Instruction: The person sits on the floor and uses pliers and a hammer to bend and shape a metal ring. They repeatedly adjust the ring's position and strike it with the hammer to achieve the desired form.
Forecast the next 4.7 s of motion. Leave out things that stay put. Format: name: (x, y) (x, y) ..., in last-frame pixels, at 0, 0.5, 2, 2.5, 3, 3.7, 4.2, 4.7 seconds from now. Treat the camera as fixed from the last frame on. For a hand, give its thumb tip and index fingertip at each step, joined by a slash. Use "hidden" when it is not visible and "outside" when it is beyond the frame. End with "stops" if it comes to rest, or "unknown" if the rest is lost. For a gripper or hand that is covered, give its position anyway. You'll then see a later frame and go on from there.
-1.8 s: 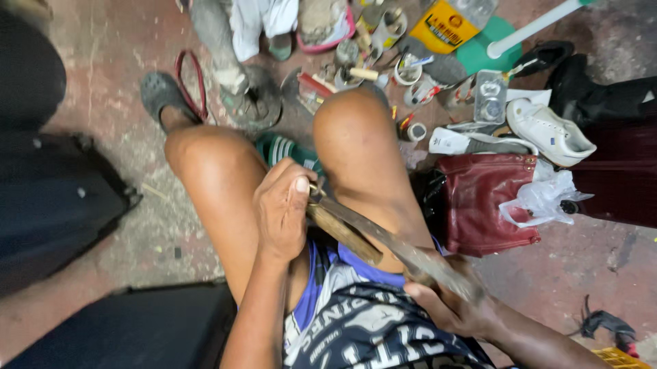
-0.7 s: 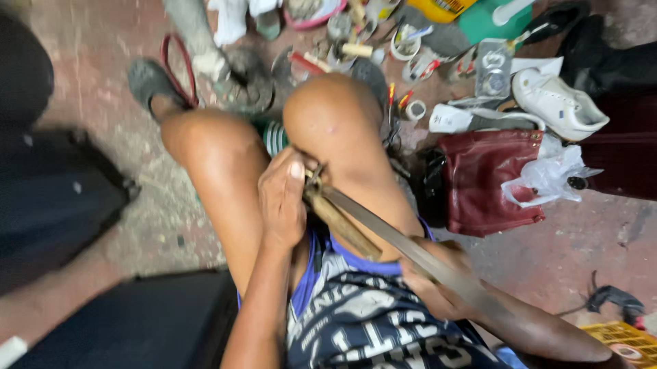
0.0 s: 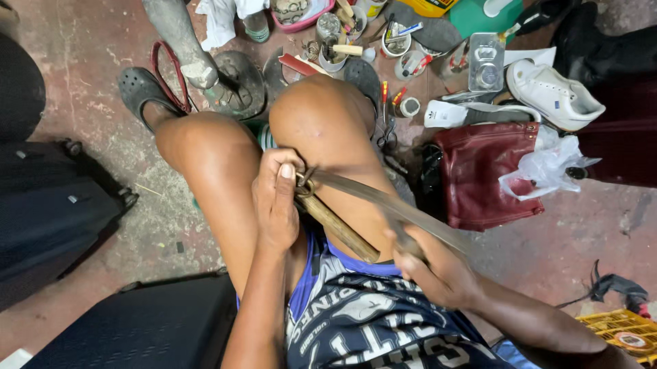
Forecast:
small metal ring: (305, 184) (300, 181) (287, 224) (274, 239) (270, 230) (275, 222) (272, 221) (276, 227)
long flat metal striking tool: (392, 207) (395, 236) (345, 199) (341, 202) (385, 266) (392, 280) (366, 233) (407, 217)
hammer with wooden handle: (333, 223) (333, 223) (318, 234) (307, 229) stops
left hand: (284, 166)/(299, 168) (282, 165)/(297, 164) (264, 212)/(275, 208) (250, 224)/(262, 235) (244, 209)/(256, 223) (248, 206)/(263, 223) (246, 203)/(263, 220) (255, 218)/(271, 233)
right hand: (409, 262)/(397, 238) (408, 270)/(394, 250) (339, 264)/(345, 230) (351, 263)/(356, 231) (382, 268)/(379, 245) (396, 279)/(390, 264) (395, 265)/(394, 258) (411, 257)/(396, 245)

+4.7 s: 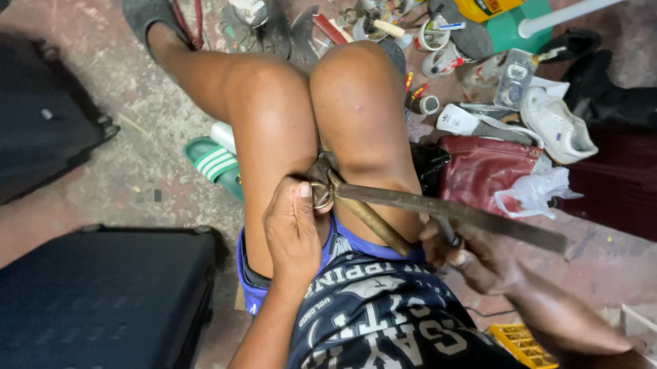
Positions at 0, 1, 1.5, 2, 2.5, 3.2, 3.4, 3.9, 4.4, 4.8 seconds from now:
long flat metal striking tool: (448, 213) (481, 198) (409, 238) (398, 220) (437, 226) (464, 239) (411, 211) (457, 248) (474, 233) (446, 247)
left hand: (304, 182)/(312, 201) (299, 183)/(305, 200) (298, 181)/(310, 201) (299, 180)/(313, 199) (303, 199)/(311, 206) (308, 181)/(308, 198) (307, 180)/(306, 198) (308, 179)/(308, 195) (306, 177)/(310, 194) (300, 173)/(310, 192)
right hand: (446, 252)/(427, 238) (454, 228)/(438, 213) (432, 250)/(425, 230) (429, 254)/(422, 226) (442, 254)/(434, 247) (450, 256)/(428, 248) (424, 242)/(410, 247) (440, 250)/(420, 247) (432, 244)/(413, 241) (430, 253)/(421, 247)

